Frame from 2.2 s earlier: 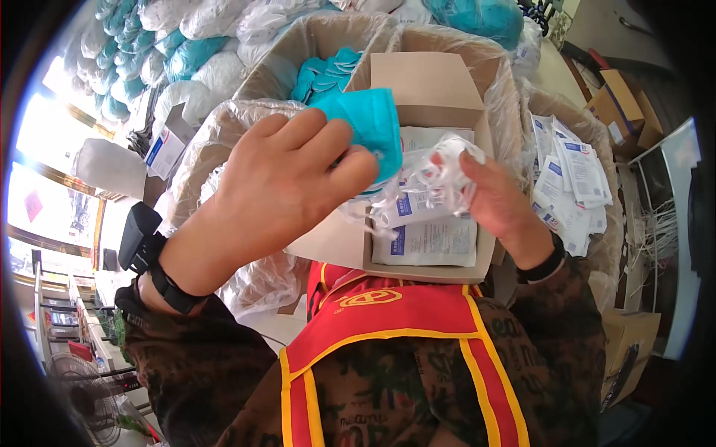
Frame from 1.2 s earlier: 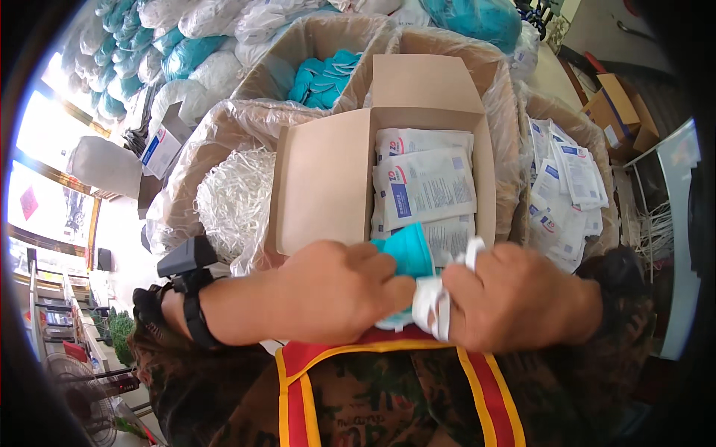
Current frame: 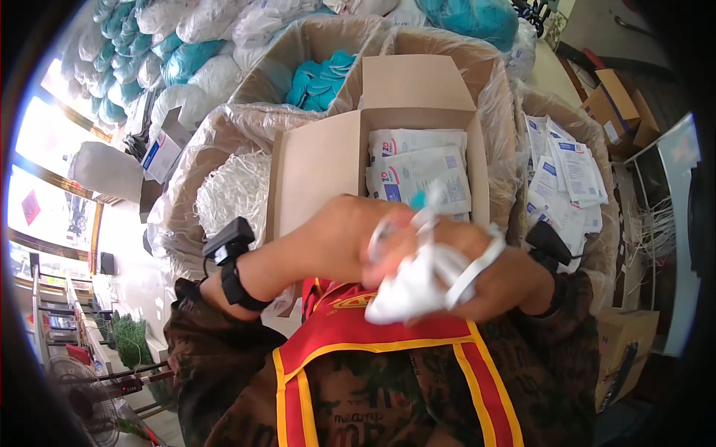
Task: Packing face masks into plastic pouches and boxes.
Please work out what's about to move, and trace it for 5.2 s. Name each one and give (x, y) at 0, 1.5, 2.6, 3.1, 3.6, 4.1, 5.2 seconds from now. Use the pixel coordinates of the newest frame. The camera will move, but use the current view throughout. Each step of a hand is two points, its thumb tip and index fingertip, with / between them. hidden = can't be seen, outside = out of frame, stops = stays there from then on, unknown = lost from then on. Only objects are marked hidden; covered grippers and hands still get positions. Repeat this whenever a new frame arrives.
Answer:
stack of teal face masks: (417, 202) (371, 163) (300, 118) (309, 89) (309, 89) (309, 89) hidden
bundle of white ear loops: (420, 279) (438, 239) (477, 258) (433, 176) (237, 179) hidden hidden
white printed mask pouch: (423, 179) (423, 179) (423, 179) (423, 179) (423, 179) (421, 191) (408, 227)
left hand: (385, 263)/(392, 234) (352, 201)/(358, 175) (285, 115)/(287, 107) (425, 207)/(404, 136) (225, 183)/(221, 159) (276, 187)/(269, 174) (389, 204)/(385, 197)
right hand: (413, 320)/(399, 279) (418, 290)/(397, 242) (468, 278)/(467, 270) (429, 180)/(413, 172) (387, 266)/(358, 222) (405, 170)/(406, 154) (415, 206)/(404, 183)

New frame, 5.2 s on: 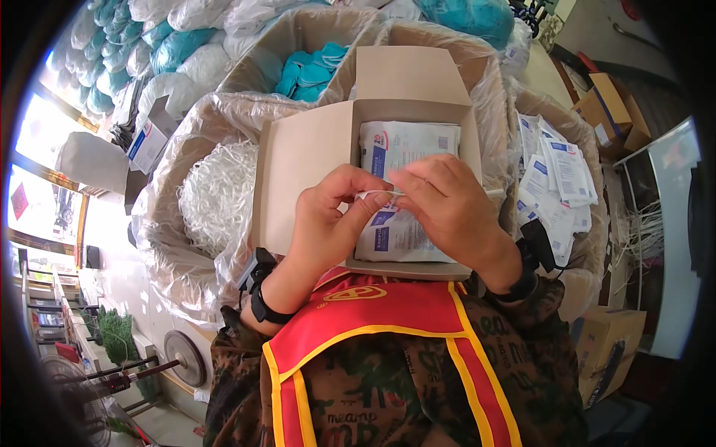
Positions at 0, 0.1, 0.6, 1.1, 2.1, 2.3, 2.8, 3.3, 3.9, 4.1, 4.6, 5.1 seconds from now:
white printed mask pouch: (401, 221) (401, 223) (419, 216) (415, 246) (435, 187) (437, 187) (444, 199) (446, 213) (442, 238) (428, 256) (443, 259) (405, 271)
teal folded face mask: hidden hidden (414, 213) (371, 221) (287, 235) (309, 227) (333, 220) (361, 211) (381, 238) (359, 231) (351, 243) (343, 218)
small bunch of white mask pouches: hidden hidden (406, 155) (406, 155) (387, 152) (386, 150) (387, 157) (402, 177) (417, 180) (413, 167) (427, 222) (429, 175)
left hand: (381, 197)/(376, 190) (386, 198)/(381, 193) (350, 151)/(341, 160) (388, 246)/(397, 223) (244, 167)/(256, 180) (284, 155)/(286, 178) (339, 157)/(327, 161) (382, 150)/(375, 151) (392, 169)/(384, 166) (360, 147)/(353, 155) (382, 185)/(381, 180) (346, 136)/(343, 148)
right hand: (407, 199)/(397, 175) (408, 207)/(407, 194) (405, 266)/(401, 263) (425, 212)/(421, 203) (403, 149)/(401, 127) (404, 148)/(406, 127) (410, 144)/(407, 131) (424, 153)/(416, 147) (413, 180)/(418, 175) (407, 231)/(410, 226) (423, 194)/(415, 179) (418, 268)/(417, 258)

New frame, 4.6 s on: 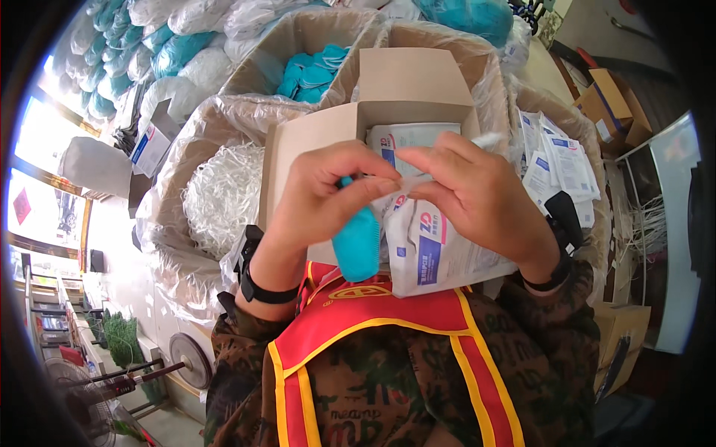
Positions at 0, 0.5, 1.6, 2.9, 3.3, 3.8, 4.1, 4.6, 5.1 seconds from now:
white printed mask pouch: (447, 255) (411, 268) (441, 258) (539, 264) (577, 211) hidden hidden hidden hidden
teal folded face mask: (357, 240) (348, 217) (354, 269) (292, 230) (293, 229) (324, 237) (343, 233) (234, 251) (322, 271)
small bunch of white mask pouches: (431, 218) (432, 172) (416, 226) (526, 167) (579, 138) hidden hidden hidden hidden
small bunch of teal face masks: hidden (421, 176) hidden (316, 120) (338, 119) (375, 157) (332, 204) (221, 224) hidden
bunch of white printed mask pouches: hidden hidden hidden (418, 225) (418, 225) (418, 225) (415, 226) (409, 228) (390, 235)
left hand: (386, 182)/(385, 177) (349, 135)/(346, 148) (378, 221)/(387, 207) (285, 159)/(277, 153) (290, 142)/(277, 116) (323, 140)/(331, 128) (288, 133)/(317, 152) (146, 182)/(170, 198) (359, 216)/(358, 203)
right hand: (426, 191)/(418, 176) (423, 264)/(422, 254) (435, 215)/(423, 188) (568, 211)/(567, 208) (602, 162)/(608, 156) (408, 179)/(402, 134) (364, 232)/(360, 210) (409, 215)/(411, 195) (414, 238)/(413, 219)

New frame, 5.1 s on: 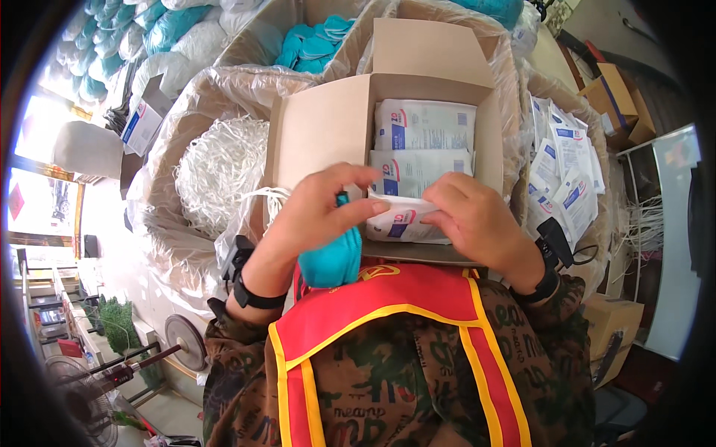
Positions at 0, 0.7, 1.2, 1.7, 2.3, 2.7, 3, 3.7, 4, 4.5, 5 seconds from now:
teal folded face mask: (330, 255) (368, 241) (364, 242) (365, 246) (311, 191) (353, 228) (368, 237) (325, 207) (361, 235) (367, 245) (323, 205)
bunch of white printed mask pouches: (408, 218) (431, 195) (426, 200) (430, 203) (400, 149) (424, 195) (434, 202) (414, 175) (432, 203) (427, 212) (437, 240)
left hand: (373, 195)/(371, 180) (388, 176)/(383, 170) (390, 182)/(384, 170) (398, 189)/(391, 183) (313, 114)/(316, 123) (382, 164)/(380, 159) (395, 170)/(390, 168) (347, 131)/(348, 138) (398, 176)/(397, 173) (397, 168)/(399, 169) (347, 133)/(345, 125)
right hand: (430, 221)/(431, 201) (444, 190)/(445, 166) (439, 198)/(449, 182) (417, 199)/(432, 191) (450, 337)/(440, 330) (422, 174)/(421, 153) (417, 185)/(425, 170) (455, 307)/(453, 295) (431, 181)/(426, 154) (435, 198)/(444, 195) (494, 259)/(489, 250)

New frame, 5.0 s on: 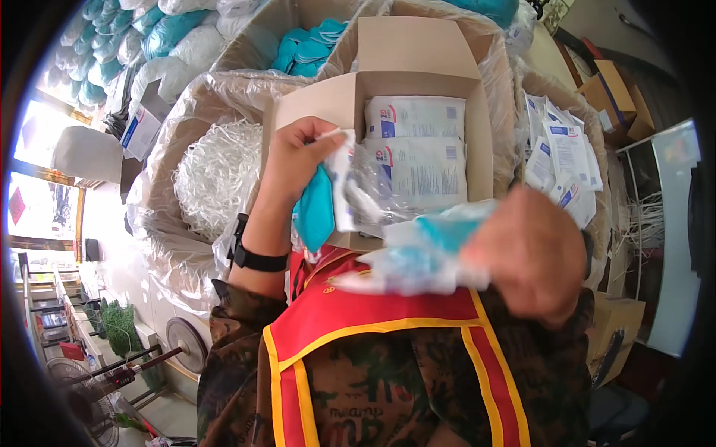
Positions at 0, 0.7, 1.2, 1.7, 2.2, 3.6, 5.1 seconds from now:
teal folded face mask: (314, 209) (325, 258) (269, 188) (287, 250) (324, 262) (293, 234) (348, 255)
bunch of white printed mask pouches: (420, 240) (426, 207) (445, 186) (426, 185) (408, 201) (430, 176) (432, 181)
teal folded face mask: hidden hidden hidden hidden hidden (328, 140) (340, 200)
teal folded face mask: hidden hidden hidden hidden hidden (429, 169) (398, 185)
left hand: (336, 138)/(334, 131) (383, 201)/(381, 188) (357, 240)/(372, 224) (328, 189)/(332, 162) (387, 208)/(392, 157) (295, 156)/(295, 138) (378, 194)/(378, 173)
right hand: (477, 259)/(470, 250) (441, 163)/(447, 158) (416, 119)/(425, 126) (417, 143)/(421, 133) (408, 183)/(400, 169) (502, 194)/(499, 180) (490, 197)/(488, 185)

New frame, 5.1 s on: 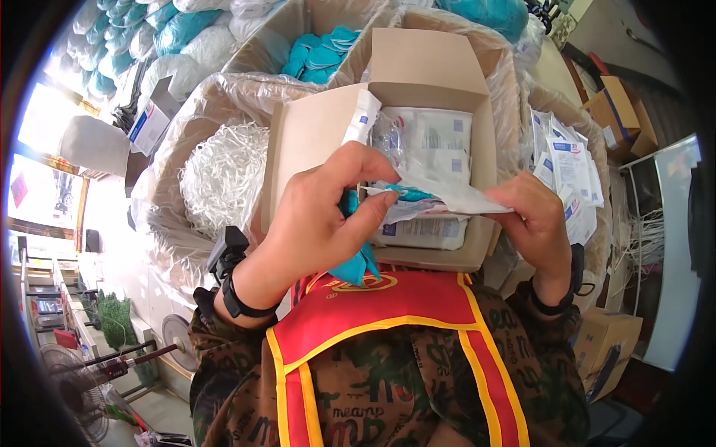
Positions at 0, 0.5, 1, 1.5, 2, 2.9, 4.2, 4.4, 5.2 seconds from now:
teal folded face mask: (354, 260) (360, 268) (256, 243) (343, 275) (359, 276) (329, 257) (345, 250) (352, 247) (305, 225)
bunch of white printed mask pouches: (439, 192) (436, 200) (445, 187) (444, 201) (435, 197) (426, 179) (421, 196) (423, 199) (520, 158)
teal folded face mask: (405, 194) (394, 205) (238, 199) hidden hidden hidden hidden hidden hidden
teal folded face mask: hidden hidden hidden hidden (427, 217) hidden (434, 190) (433, 195) (331, 117)
left hand: (386, 202)/(387, 183) (380, 212)/(391, 195) (155, 161)/(173, 183) (375, 226)/(384, 216) (385, 225)/(390, 204) (381, 202)/(380, 180) (371, 200)/(393, 165) (366, 209)/(395, 168) (261, 136)/(271, 127)
right hand: (494, 210)/(492, 198) (491, 211)/(488, 198) (511, 206)/(507, 192) (512, 217)/(507, 198) (479, 213)/(474, 199) (473, 197)/(476, 180) (464, 216)/(470, 200) (465, 221)/(469, 205) (552, 188)/(550, 178)

